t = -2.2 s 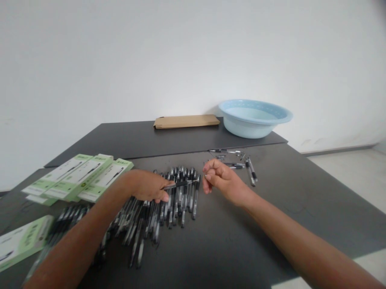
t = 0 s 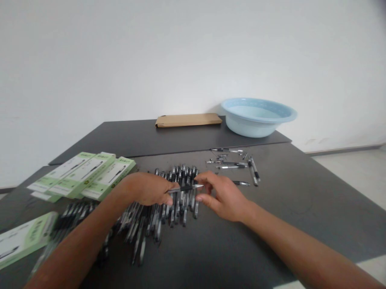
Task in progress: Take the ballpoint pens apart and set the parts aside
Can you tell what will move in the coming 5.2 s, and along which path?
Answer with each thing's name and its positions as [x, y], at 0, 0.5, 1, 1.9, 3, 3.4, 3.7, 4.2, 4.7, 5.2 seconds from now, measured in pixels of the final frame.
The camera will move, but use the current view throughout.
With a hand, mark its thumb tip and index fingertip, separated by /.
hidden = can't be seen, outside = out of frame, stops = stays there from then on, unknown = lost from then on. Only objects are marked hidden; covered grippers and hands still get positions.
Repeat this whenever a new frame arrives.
clear pen with black grip: [183, 189] [183, 190] [183, 190] [184, 192] [185, 193] [185, 195] [185, 194] [185, 194] [186, 196] [186, 197]
right hand: [197, 198]/[197, 184] [203, 198]/[198, 189] [204, 196]/[198, 189] [203, 196]/[201, 192] [201, 199]/[201, 193] [199, 198]/[200, 194] [199, 198]/[200, 197] [198, 197]/[199, 196] [248, 153]/[248, 150] [241, 156]/[242, 153]

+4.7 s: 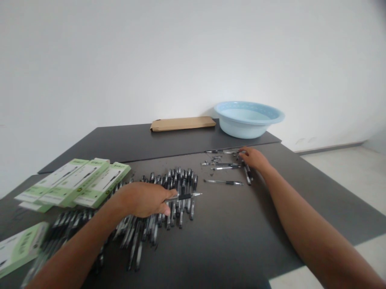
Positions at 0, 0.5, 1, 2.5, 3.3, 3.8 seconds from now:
clear pen with black grip: [182, 197] [182, 199] [183, 201] [178, 187] [179, 191] [182, 196]
clear pen cap: hidden hidden hidden [202, 178] [197, 186] [198, 193]
left hand: [168, 210]/[175, 195] [168, 212]/[176, 196] [168, 214]/[177, 197] [170, 202]/[173, 193] unknown
right hand: [241, 154]/[240, 152] [235, 157]/[235, 155] [238, 153]/[234, 149] [199, 182]/[199, 181] [194, 191]/[193, 190] [193, 201]/[189, 188]

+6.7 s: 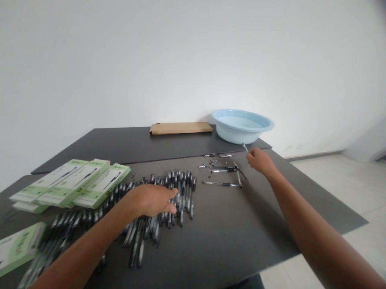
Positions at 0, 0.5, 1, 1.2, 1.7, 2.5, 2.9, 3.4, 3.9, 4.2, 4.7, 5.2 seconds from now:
clear pen barrel with black grip: [249, 152] [188, 184] [171, 190] [175, 184] [172, 184] [175, 184] [176, 188] [176, 188] [176, 190] [176, 190] [177, 192] [178, 194]
left hand: [172, 209]/[175, 191] [169, 200]/[173, 181] [172, 203]/[169, 198] [172, 200]/[171, 192] [167, 197]/[173, 176] [168, 198]/[172, 178] [168, 200]/[173, 180] [167, 201]/[173, 181] [166, 202]/[174, 184] [167, 202]/[174, 185] [167, 202]/[173, 188] [168, 204]/[175, 191]
right hand: [248, 156]/[248, 158] [198, 180]/[190, 183] [178, 191]/[172, 193] [178, 187]/[172, 182] [231, 155]/[230, 154] [231, 163]/[231, 164] [221, 167]/[220, 166] [220, 167]/[220, 167] [219, 168]/[220, 167] [219, 168]/[219, 168] [220, 167]/[221, 167] [222, 168]/[221, 167]

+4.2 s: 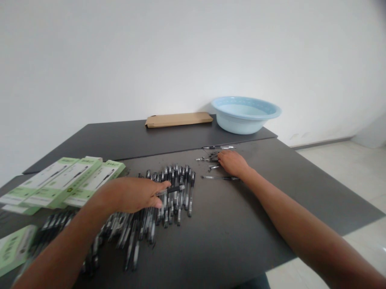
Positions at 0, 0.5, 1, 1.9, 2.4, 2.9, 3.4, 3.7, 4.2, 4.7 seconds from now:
clear pen barrel with black grip: [170, 189] [171, 191] [172, 193] [171, 191] [167, 182] [165, 181] [168, 182] stops
thin ink refill: hidden hidden hidden hidden [232, 146] [199, 157] [198, 164] stops
left hand: [161, 202]/[169, 183] [160, 203]/[169, 185] [162, 204]/[171, 188] [161, 203]/[169, 187] [159, 194]/[164, 179] [158, 194]/[164, 179] [160, 196]/[166, 181] [160, 198]/[166, 182] unknown
right hand: [219, 161]/[220, 161] [220, 160]/[221, 160] [223, 161]/[222, 160] [226, 156]/[223, 155] [229, 145]/[230, 146] [202, 154]/[204, 154] [203, 159]/[206, 159] [203, 158]/[206, 159] [203, 160]/[207, 161] [204, 161]/[207, 163]

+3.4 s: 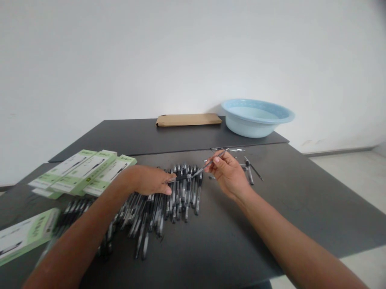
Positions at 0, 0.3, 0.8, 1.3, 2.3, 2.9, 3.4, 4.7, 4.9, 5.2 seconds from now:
clear pen barrel with black grip: [178, 179] [178, 180] [177, 180] [176, 180] [174, 179] [173, 177] [170, 176] [173, 181] stops
thin ink refill: [209, 163] [210, 163] [211, 164] [211, 165] [208, 168] [206, 168] [203, 167] [206, 173] stops
right hand: [214, 158]/[217, 159] [214, 158]/[217, 159] [215, 160]/[217, 160] [216, 161]/[218, 163] [210, 167]/[212, 167] [207, 174]/[206, 168] [208, 181]/[204, 181] [246, 155]/[242, 153] [245, 158]/[240, 156] [242, 159]/[240, 158]

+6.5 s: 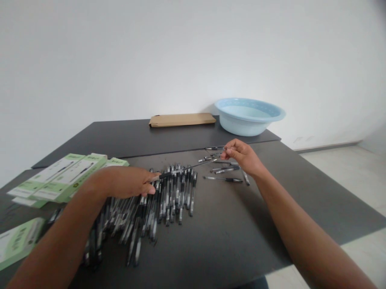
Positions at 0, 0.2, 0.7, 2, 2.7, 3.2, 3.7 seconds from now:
small metal pen tip: [225, 149] [220, 152] [217, 159] [215, 160] [212, 164] [209, 166] [209, 166]
right hand: [227, 150]/[227, 149] [223, 154]/[223, 150] [221, 160]/[221, 157] [215, 163]/[215, 161] [212, 165]/[213, 168] [211, 167]/[209, 166] [209, 169]/[211, 167]

